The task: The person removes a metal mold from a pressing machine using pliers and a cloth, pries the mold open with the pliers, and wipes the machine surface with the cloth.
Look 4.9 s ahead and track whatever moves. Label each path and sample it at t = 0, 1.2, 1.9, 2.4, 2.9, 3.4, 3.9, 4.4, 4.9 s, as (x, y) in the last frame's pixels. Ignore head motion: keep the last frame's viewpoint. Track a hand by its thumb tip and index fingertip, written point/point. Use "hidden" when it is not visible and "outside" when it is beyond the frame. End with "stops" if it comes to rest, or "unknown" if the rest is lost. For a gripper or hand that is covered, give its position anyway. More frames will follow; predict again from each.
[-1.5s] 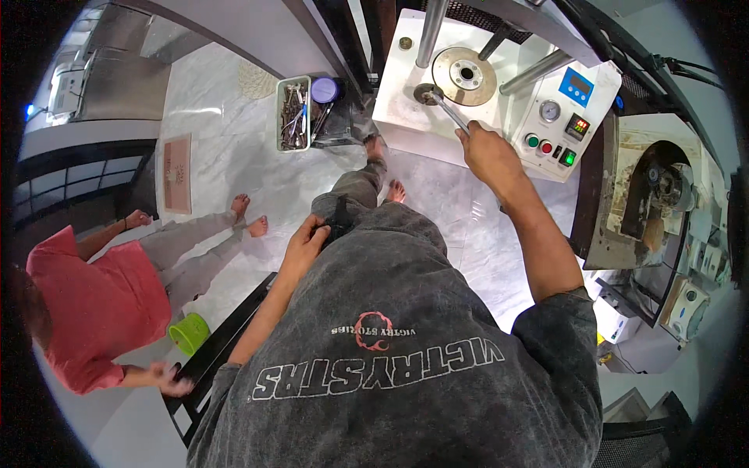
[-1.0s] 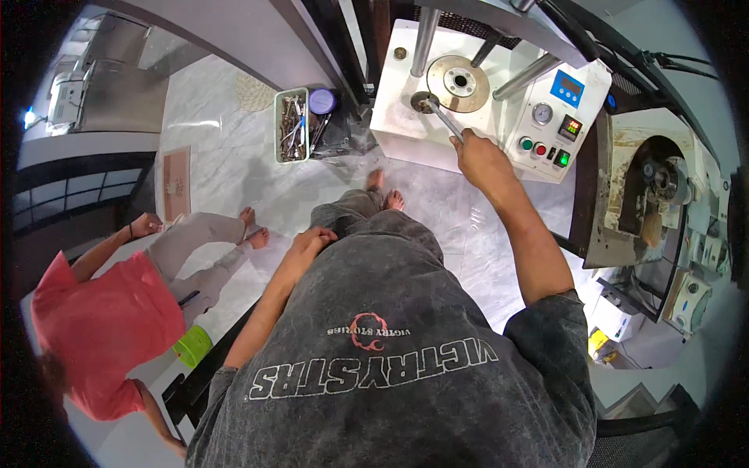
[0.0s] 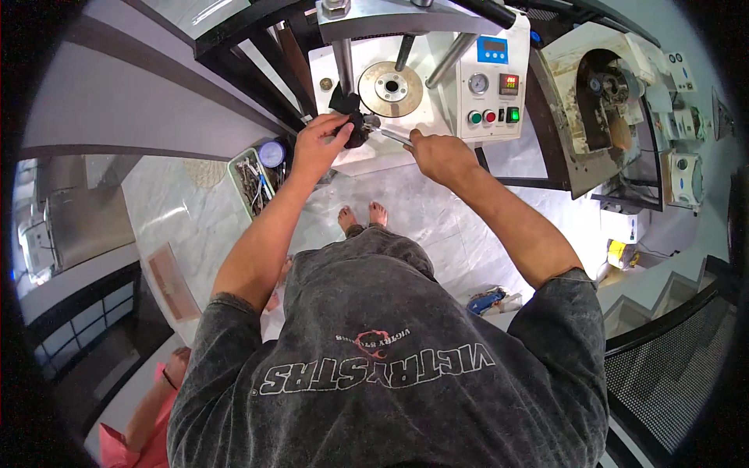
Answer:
metal pliers: (397, 138) (394, 134) (389, 137) (381, 142) (379, 144) (373, 151) (375, 155) (361, 164) (388, 163)
black cloth: (349, 117) (351, 126) (350, 118) (342, 126) (344, 118) (345, 115) (340, 124) (335, 149) (345, 138)
left hand: (353, 128)/(349, 115) (357, 129)/(351, 112) (357, 115)/(336, 105) (349, 118)/(320, 118) (351, 111)/(321, 112) (353, 112)/(320, 111) (345, 113)/(327, 117) (332, 146)/(325, 148) (354, 139)/(347, 135)
right hand: (414, 147)/(424, 139) (407, 140)/(419, 135) (407, 151)/(410, 148) (401, 154)/(402, 150) (393, 155)/(398, 151) (371, 158)/(379, 170) (371, 161)/(379, 181) (367, 155)/(349, 170) (391, 155)/(370, 178)

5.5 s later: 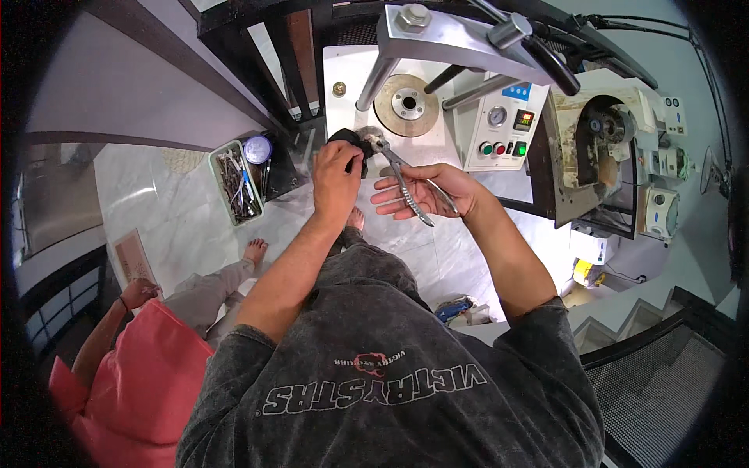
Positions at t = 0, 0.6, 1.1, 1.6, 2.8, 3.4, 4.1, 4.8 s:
metal pliers: (399, 170) (403, 158) (391, 167) (395, 159) (411, 171) (407, 182) (434, 134) (428, 124)
black cloth: (350, 147) (351, 146) (345, 147) (345, 115) (302, 143) (380, 139) (293, 209) (315, 288)
left hand: (360, 155)/(358, 149) (362, 158)/(361, 153) (355, 158)/(353, 153) (355, 129)/(353, 118) (295, 138)/(289, 135) (383, 130)/(382, 123) (277, 209)/(269, 207) (313, 292)/(309, 290)
right hand: (405, 161)/(381, 186) (408, 151)/(395, 179) (384, 172)/(398, 195) (387, 166)/(405, 186) (413, 178)/(392, 187) (408, 194)/(392, 197) (429, 139)/(414, 152) (419, 128)/(423, 151)

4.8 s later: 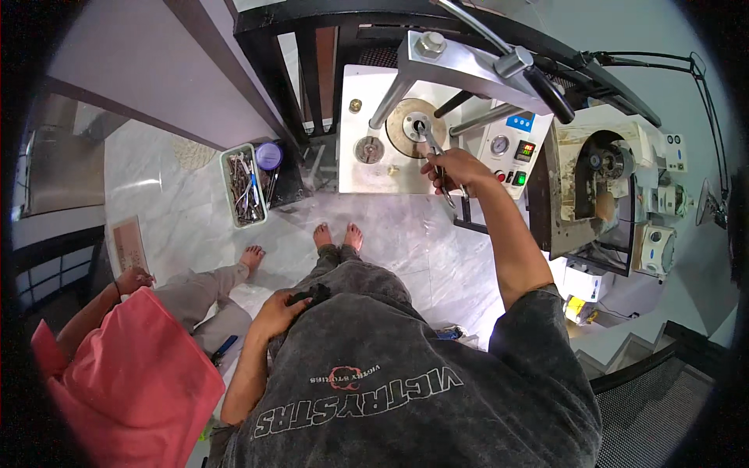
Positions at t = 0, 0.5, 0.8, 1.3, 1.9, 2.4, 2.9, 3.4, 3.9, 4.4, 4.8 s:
metal pliers: (433, 147) (409, 177) (403, 165) (388, 166) (358, 227) (397, 168) (394, 162) (389, 160) (389, 155) (387, 169) (386, 170)
black cloth: (309, 296) (301, 204) (346, 155) (344, 182) (290, 221) (298, 227) (289, 231) (290, 229) (292, 220) (354, 153) (355, 153)
left hand: (307, 299)/(303, 298) (303, 208)/(293, 202) (344, 156)/(330, 146) (343, 183)/(332, 182) (284, 224)/(279, 219) (293, 229)/(287, 225) (285, 233)/(280, 230) (286, 230)/(281, 227) (290, 221)/(284, 218) (350, 154)/(343, 147) (357, 155)/(347, 149)
right hand: (425, 151)/(426, 173) (410, 181)/(405, 198) (405, 177)/(412, 189) (397, 170)/(404, 188) (365, 275)/(340, 251) (426, 192)/(419, 198) (429, 184)/(425, 190) (426, 180)/(424, 191) (398, 169)/(408, 184) (389, 173)/(399, 193) (379, 178)/(390, 195)

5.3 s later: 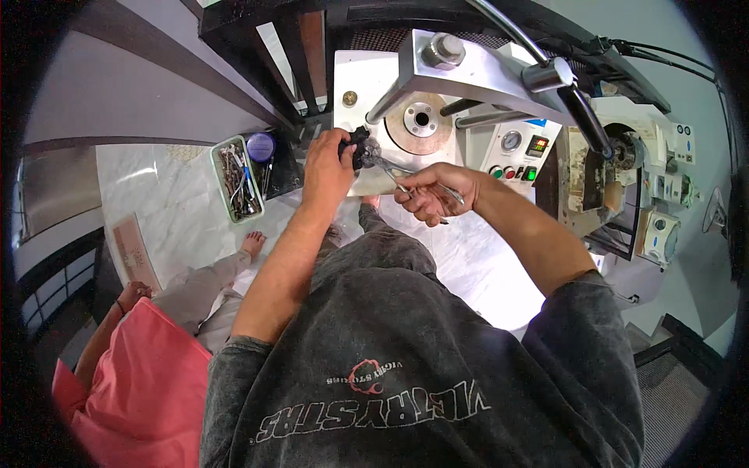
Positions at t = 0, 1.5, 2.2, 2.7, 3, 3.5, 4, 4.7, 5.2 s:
metal pliers: (393, 172) (396, 211) (399, 189) (389, 198) (399, 194) (399, 195) (404, 186) (430, 187) (437, 179)
black cloth: (357, 145) (350, 135) (332, 169) (349, 146) (316, 155) (353, 146) (362, 131) (375, 173) (373, 159)
round metal mold: (367, 152) (364, 150) (364, 150) (364, 150) (364, 150) (375, 147) (377, 151) (394, 159) (392, 161)
left hand: (352, 145)/(346, 137) (346, 132)/(338, 122) (330, 165)/(322, 162) (345, 157)/(340, 150) (312, 156)/(304, 150) (351, 156)/(345, 148) (362, 138)/(355, 127) (378, 184)/(372, 177) (379, 171)/(369, 159)
right hand: (400, 174)/(408, 194) (400, 235)/(385, 240) (399, 217)/(381, 215) (394, 218)/(375, 222) (403, 220)/(387, 221) (408, 219)/(393, 220) (426, 214)/(404, 214) (451, 218)/(447, 226) (468, 207)/(470, 213)

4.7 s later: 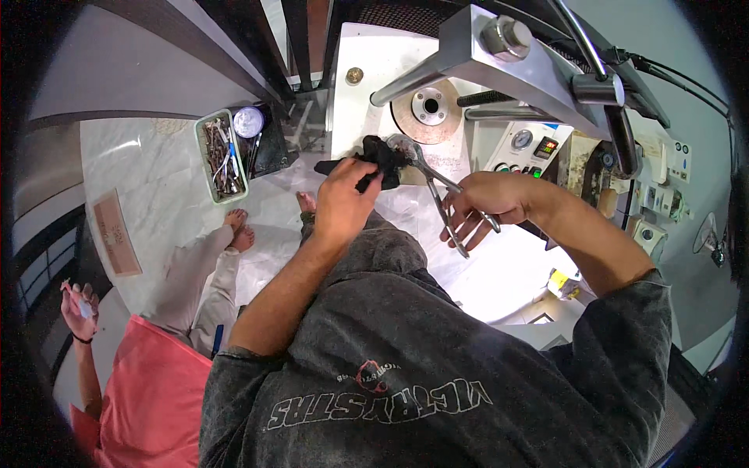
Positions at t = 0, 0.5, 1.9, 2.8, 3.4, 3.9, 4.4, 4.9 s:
metal pliers: (434, 181) (441, 173) (435, 167) (433, 171) (425, 178) (419, 179) (419, 180) (459, 188)
black cloth: (374, 160) (374, 145) (378, 135) (376, 130) (374, 129) (375, 135) stops
left hand: (377, 173)/(371, 164) (379, 159)/(369, 144) (396, 157)/(387, 139) (378, 148)/(377, 141) (372, 144)/(372, 135) (378, 150)/(375, 142) stops
right hand: (454, 217)/(448, 224) (472, 206)/(472, 212) (430, 183)/(452, 197) (424, 176)/(436, 194) (429, 196)/(427, 209) (411, 183)/(421, 216) (414, 180)/(423, 212) (446, 192)/(443, 221)

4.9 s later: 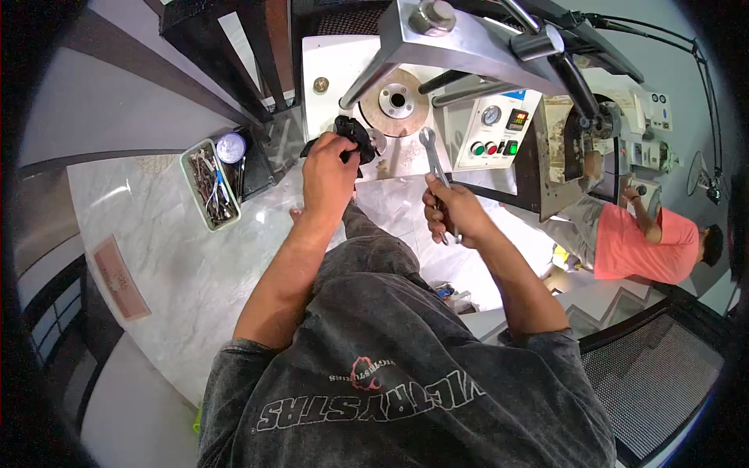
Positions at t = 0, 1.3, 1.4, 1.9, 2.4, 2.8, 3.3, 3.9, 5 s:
metal pliers: (438, 172) (413, 175) (412, 175) (412, 177) (415, 174) (414, 176) (417, 175) (414, 174) (428, 199)
black cloth: (352, 137) (357, 153) (357, 152) (357, 145) (357, 145) (356, 144) (355, 142) (356, 141) (357, 136)
left hand: (357, 150)/(353, 143) (365, 170)/(361, 160) (365, 170)/(361, 161) (365, 165)/(361, 146) (365, 164)/(362, 147) (370, 164)/(363, 144) (373, 167)/(364, 143) (374, 168)/(364, 143) (365, 154)/(358, 137)
right hand: (426, 178)/(428, 206) (414, 185)/(429, 216) (413, 186)/(427, 216) (410, 190)/(430, 215) (420, 190)/(433, 211) (422, 193)/(429, 207) (425, 189)/(431, 207) (420, 189)/(428, 205) (418, 211)/(433, 228)

